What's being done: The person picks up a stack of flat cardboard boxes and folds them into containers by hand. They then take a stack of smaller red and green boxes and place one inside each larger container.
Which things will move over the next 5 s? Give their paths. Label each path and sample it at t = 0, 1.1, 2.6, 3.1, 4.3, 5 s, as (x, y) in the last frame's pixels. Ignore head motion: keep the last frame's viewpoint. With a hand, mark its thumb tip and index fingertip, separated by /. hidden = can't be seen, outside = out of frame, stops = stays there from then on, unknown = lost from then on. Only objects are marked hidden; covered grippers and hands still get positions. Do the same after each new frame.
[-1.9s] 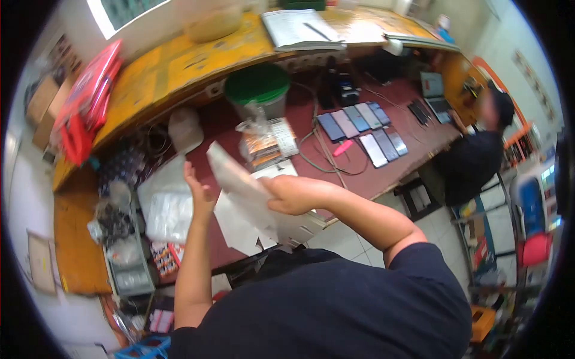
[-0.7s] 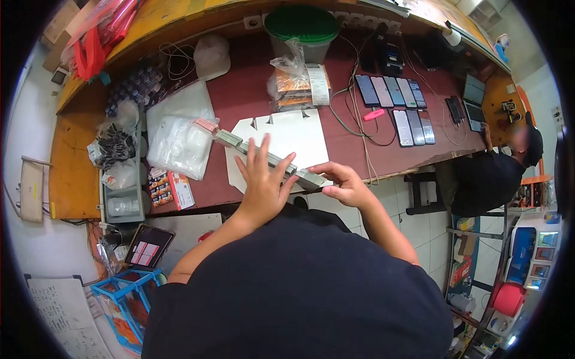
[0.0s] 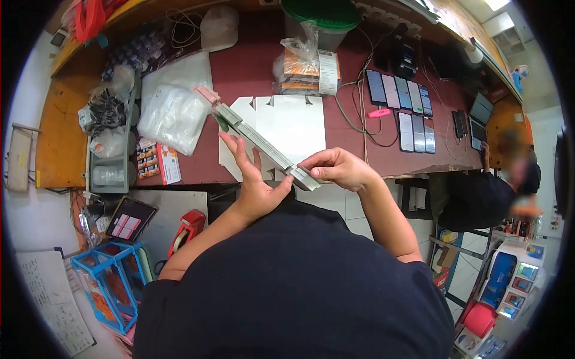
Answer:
right hand: (311, 172)/(300, 167) (306, 184)/(301, 174) (306, 184)/(303, 173) (309, 177)/(306, 172) (313, 178)/(306, 171) (310, 183)/(307, 174)

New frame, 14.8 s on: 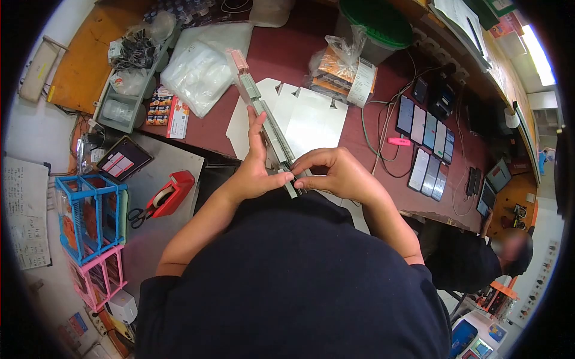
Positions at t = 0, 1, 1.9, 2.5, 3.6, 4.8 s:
stack of flat cardboard box blanks: (272, 124) (273, 124) (271, 127) (380, 107) (299, 118) (257, 105)
smaller stack of flat cardboard box blanks: hidden hidden (259, 134) (275, 130) (287, 146) hidden
left hand: (290, 178)/(259, 110) (291, 176)/(260, 109) (294, 183)/(286, 160) (280, 141)/(246, 113) (246, 114)/(238, 95) (291, 181)/(297, 160)
right hand: (300, 187)/(296, 174) (302, 184)/(299, 173) (303, 164)/(306, 144) (456, 143)/(443, 134) (380, 138)/(382, 125) (318, 149)/(317, 142)

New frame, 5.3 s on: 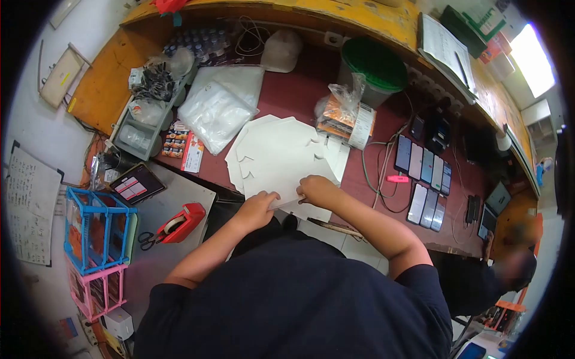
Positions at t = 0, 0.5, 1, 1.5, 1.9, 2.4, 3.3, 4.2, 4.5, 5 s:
red and green box blank with white inside: (286, 166) (278, 164) (277, 151) (281, 170) (285, 204) (291, 179) (306, 150) (302, 165) (290, 151) (335, 133)
left hand: (274, 210)/(278, 199) (256, 224)/(262, 194) (243, 176)/(241, 166) (255, 181)/(244, 176) (242, 193)/(257, 199) (241, 195)/(252, 192) (282, 204)/(279, 179) (244, 210)/(268, 195) (260, 223)/(267, 212) (300, 162)/(295, 149)
right hand: (303, 202)/(302, 193) (303, 202)/(305, 195) (334, 163)/(333, 135) (311, 174)/(319, 171) (328, 196)/(323, 195) (328, 192)/(328, 182) (349, 163)/(339, 159) (357, 179)/(335, 185) (333, 161)/(314, 171) (361, 177)/(349, 166)

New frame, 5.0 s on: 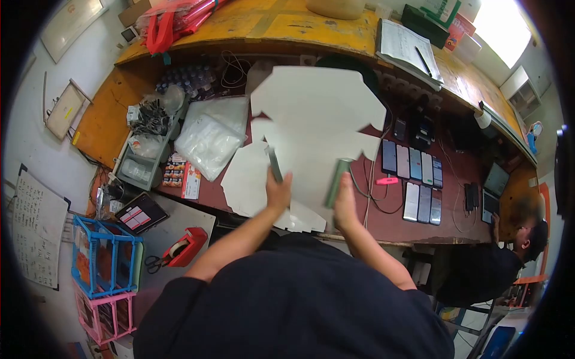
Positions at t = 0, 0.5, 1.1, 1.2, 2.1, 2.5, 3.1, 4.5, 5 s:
red and green box blank with white inside: (313, 144) (308, 142) (291, 170) (294, 173) (297, 174) (279, 171) (280, 164) (234, 130) (215, 117)
left hand: (285, 174)/(280, 164) (292, 206)/(290, 186) (256, 161)/(263, 150) (253, 167)/(262, 158) (279, 188)/(284, 180) (234, 166)/(240, 162) (294, 243)/(315, 227) (253, 160)/(261, 150) (239, 135)/(247, 125)
right hand: (340, 178)/(331, 172) (347, 161)/(329, 158) (356, 176)/(325, 174) (375, 175)/(331, 174) (318, 153)/(314, 154) (346, 149)/(346, 141) (324, 197)/(324, 190) (244, 140)/(251, 114) (238, 138)/(234, 127)

